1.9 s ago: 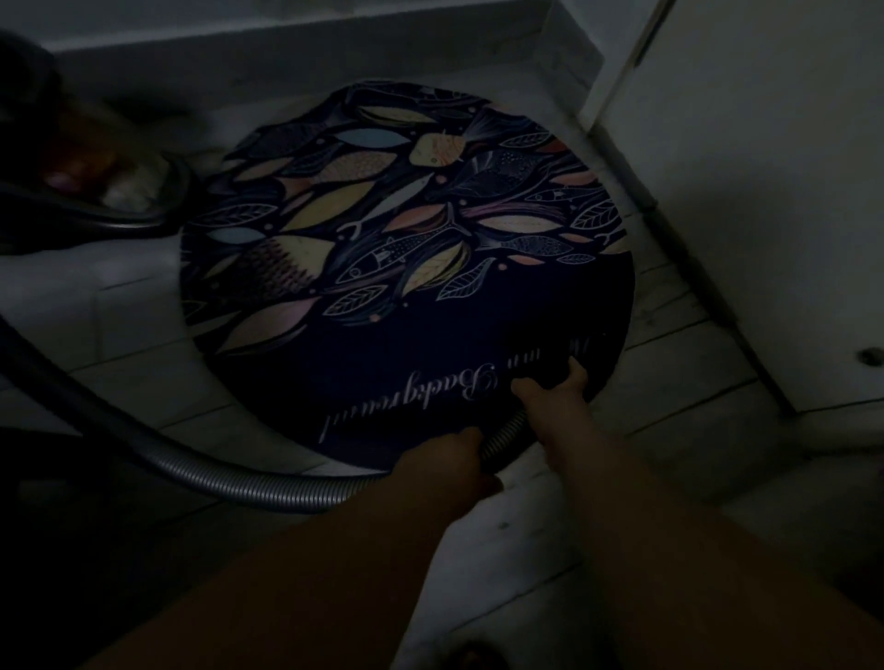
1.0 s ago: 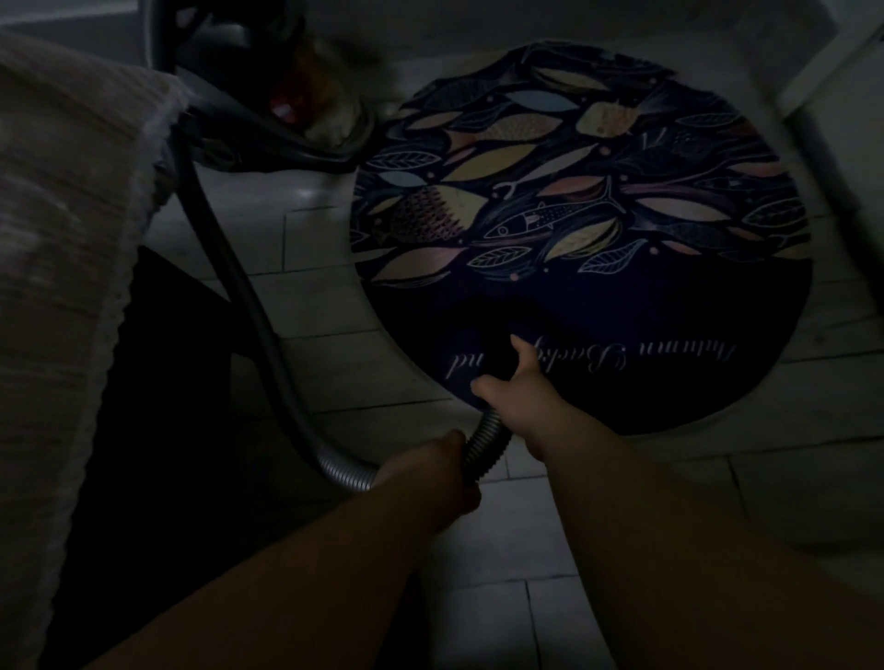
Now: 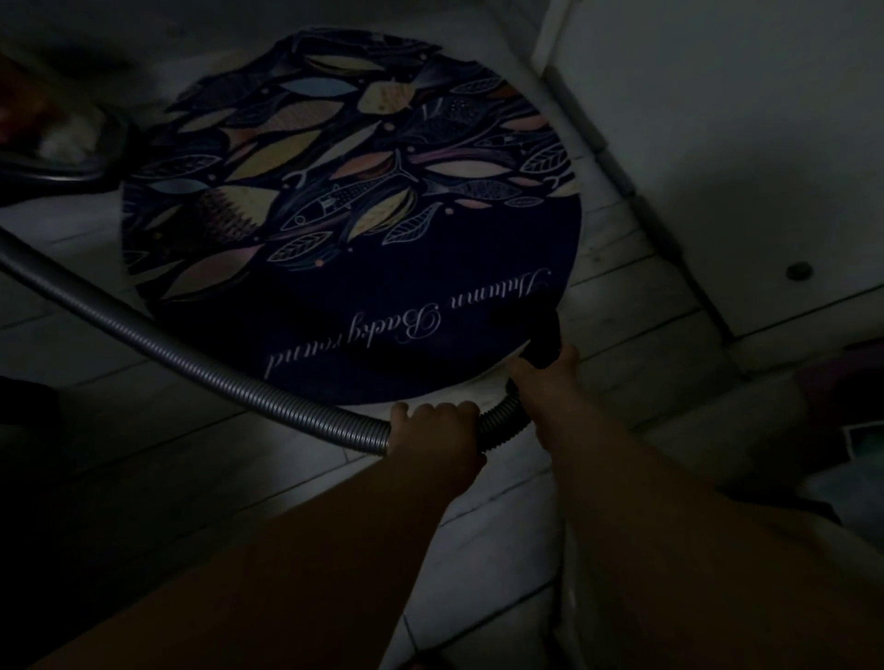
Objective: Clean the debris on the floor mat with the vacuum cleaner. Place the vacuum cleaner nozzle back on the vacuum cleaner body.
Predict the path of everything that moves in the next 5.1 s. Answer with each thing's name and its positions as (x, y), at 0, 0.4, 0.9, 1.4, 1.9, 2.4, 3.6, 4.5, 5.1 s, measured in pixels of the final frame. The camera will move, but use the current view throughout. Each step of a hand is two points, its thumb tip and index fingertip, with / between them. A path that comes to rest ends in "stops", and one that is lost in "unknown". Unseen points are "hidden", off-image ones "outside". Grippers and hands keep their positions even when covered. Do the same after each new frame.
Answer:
black vacuum nozzle with grey hose: (543, 341) (448, 374) (262, 409) (312, 445) (463, 429) (498, 421) hidden hidden hidden
left hand: (483, 446)/(466, 419) (383, 486)/(370, 465) (207, 566)/(205, 538) (253, 606)/(250, 572) (402, 563)/(395, 533) (427, 546)/(417, 515) unknown
right hand: (511, 361)/(557, 337) (412, 394)/(474, 362) (230, 448)/(301, 386) (288, 479)/(345, 419) (443, 468)/(467, 428) (469, 458)/(504, 416) unknown

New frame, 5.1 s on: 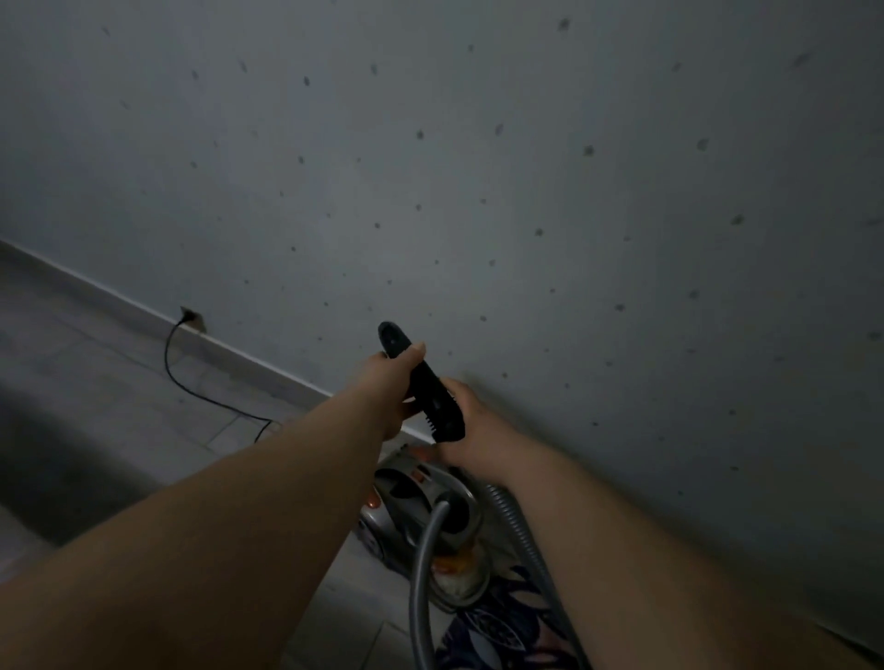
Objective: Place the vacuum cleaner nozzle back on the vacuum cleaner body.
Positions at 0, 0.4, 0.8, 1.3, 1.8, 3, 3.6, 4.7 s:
black vacuum nozzle with grey hose: (427, 387) (374, 372) (382, 408) (376, 457) (376, 465) (311, 467) (289, 464) (305, 475)
grey and orange vacuum cleaner body: (421, 522) (421, 522) (421, 522) (421, 522) (421, 522) (393, 488) (360, 468) (357, 463)
left hand: (426, 346)/(417, 359) (368, 373)/(364, 385) (368, 422)/(371, 423) (365, 450)/(364, 466) (365, 464)/(364, 474) (298, 470)/(304, 473) (278, 466)/(282, 469) (304, 471)/(303, 472)
right hand: (414, 446)/(422, 379) (377, 416)/(377, 391) (416, 405)/(420, 394) (410, 452)/(418, 440) (408, 457)/(420, 453) (364, 455)/(355, 432) (331, 437)/(327, 414) (349, 441)/(335, 418)

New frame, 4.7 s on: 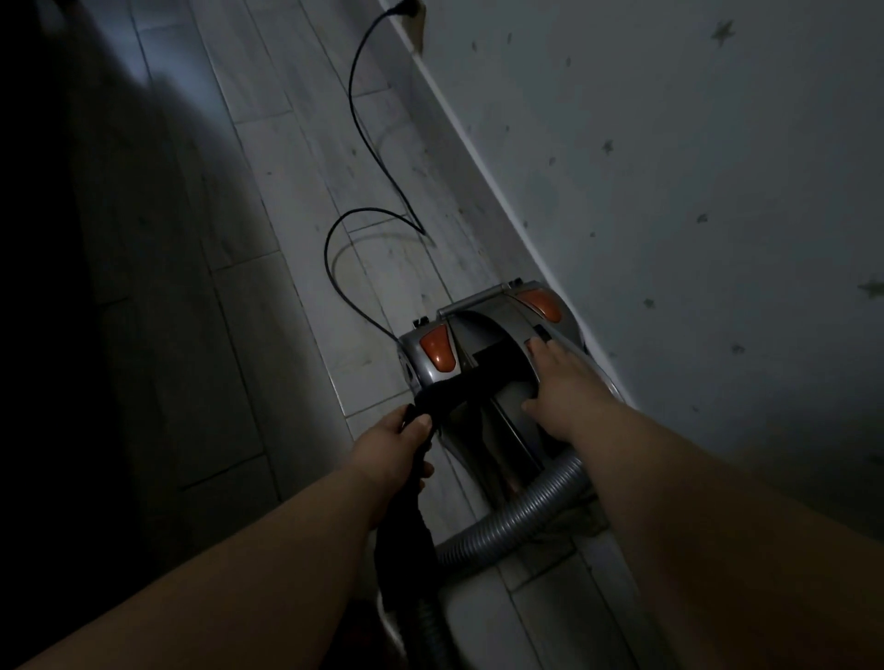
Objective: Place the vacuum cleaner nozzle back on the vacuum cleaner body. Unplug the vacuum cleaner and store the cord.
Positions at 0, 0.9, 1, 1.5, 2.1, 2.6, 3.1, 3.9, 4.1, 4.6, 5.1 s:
black vacuum nozzle with grey hose: (403, 504) (396, 486) (412, 450) stops
left hand: (425, 417)/(425, 408) (434, 384)/(400, 356) (445, 357)/(412, 322) unknown
right hand: (535, 397)/(536, 333) (519, 398)/(526, 318) (529, 384)/(535, 289) unknown

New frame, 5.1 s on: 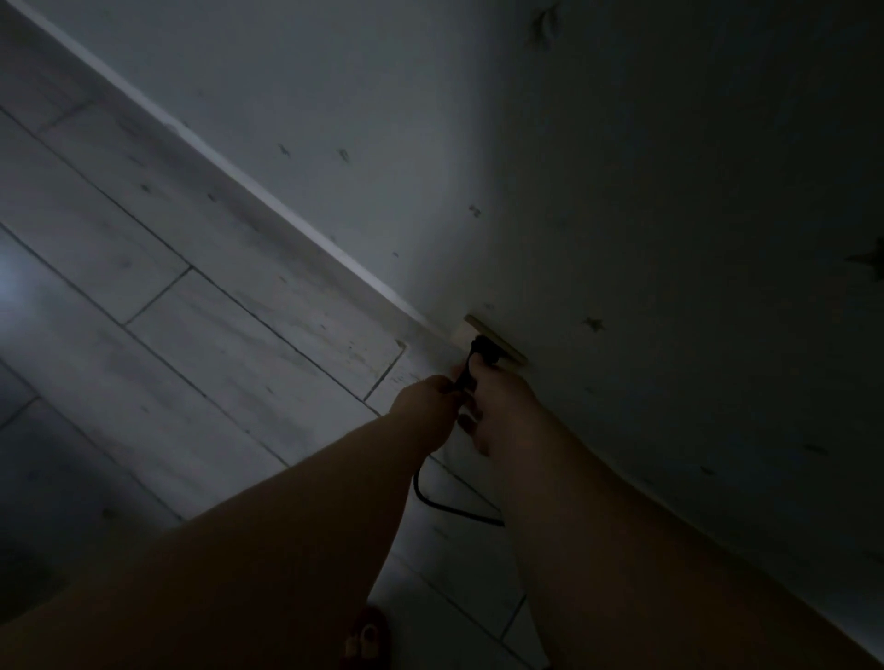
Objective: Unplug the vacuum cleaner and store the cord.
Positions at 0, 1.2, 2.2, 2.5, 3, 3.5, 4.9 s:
black power plug with cord: (483, 351) hidden hidden hidden hidden hidden outside
left hand: (459, 394)/(457, 394) outside unknown
right hand: (470, 352)/(443, 373) outside unknown

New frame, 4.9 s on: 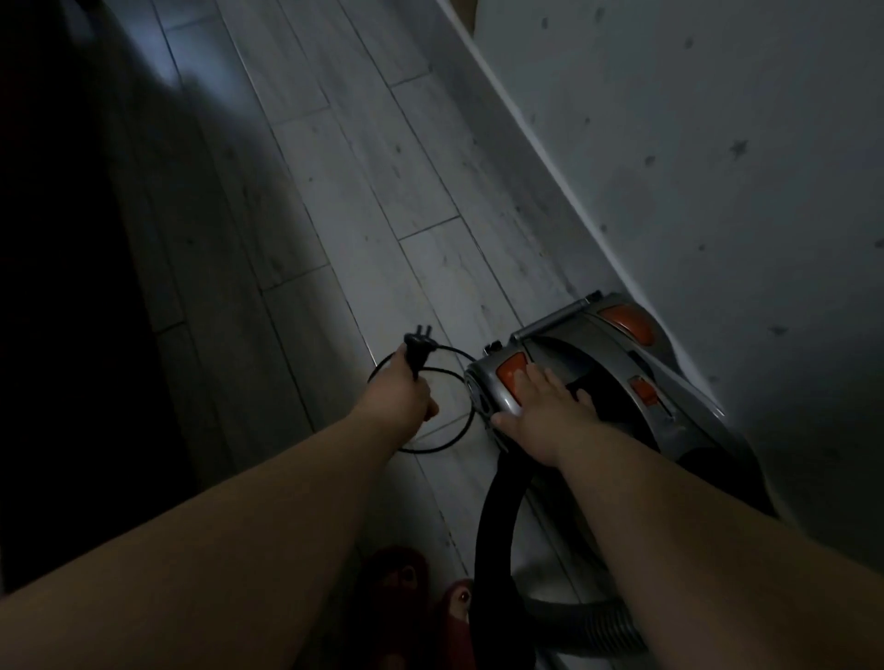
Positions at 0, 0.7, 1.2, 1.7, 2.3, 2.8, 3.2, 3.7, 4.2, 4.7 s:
black power plug with cord: (418, 347) (435, 378) (444, 369) (454, 375) (435, 347) (440, 337) (444, 263) (435, 153) (369, 103) (335, 100)
left hand: (416, 379)/(418, 344) (419, 396)/(421, 378) (427, 380)/(430, 369) (437, 386)/(438, 372) (412, 346)/(424, 343) (416, 337)/(432, 329) (420, 259)/(435, 249) (428, 127)/(431, 99) (396, 61)/(399, 36) (359, 53)/(386, 90)
right hand: (492, 411)/(519, 365) (473, 426)/(512, 377) (473, 432)/(511, 373) (476, 430)/(511, 376) (473, 439)/(512, 377) (481, 419)/(500, 374) (469, 330)/(464, 284) (439, 238)/(439, 195) (438, 218)/(437, 221) (448, 201)/(450, 219)

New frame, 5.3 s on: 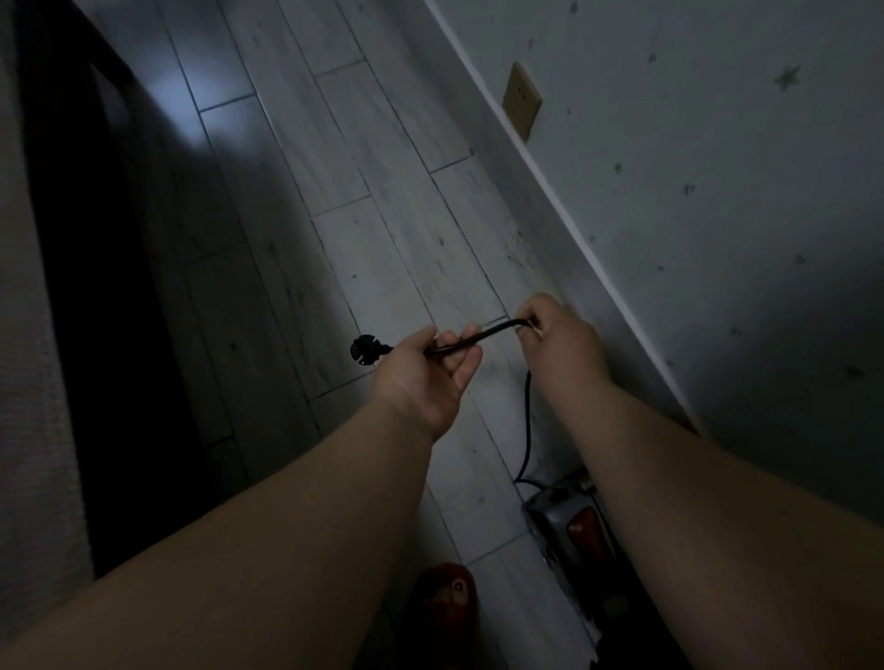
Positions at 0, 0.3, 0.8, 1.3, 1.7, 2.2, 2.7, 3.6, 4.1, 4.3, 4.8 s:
black power plug with cord: (367, 349) (384, 373) (440, 348) (600, 425) (592, 505) (573, 510) (567, 519) (578, 501) (544, 474) (559, 495) (578, 525)
left hand: (438, 332)/(446, 337) (436, 395)/(437, 389) (462, 398)/(476, 408) (551, 450)/(535, 440) (549, 532)/(526, 522) (536, 535)/(515, 530) (542, 530)/(521, 531) (519, 500)/(533, 481) (527, 498)/(526, 472) (556, 513)/(545, 493) (558, 522)/(545, 498)
right hand: (522, 318)/(520, 323) (533, 397)/(524, 394) (555, 455)/(539, 436) (600, 554)/(586, 493) (605, 619)/(605, 557) (568, 595)/(582, 533) (562, 609)/(585, 541) (561, 619)/(586, 532) (559, 625)/(583, 529) (559, 628)/(582, 532) (557, 634)/(583, 534)

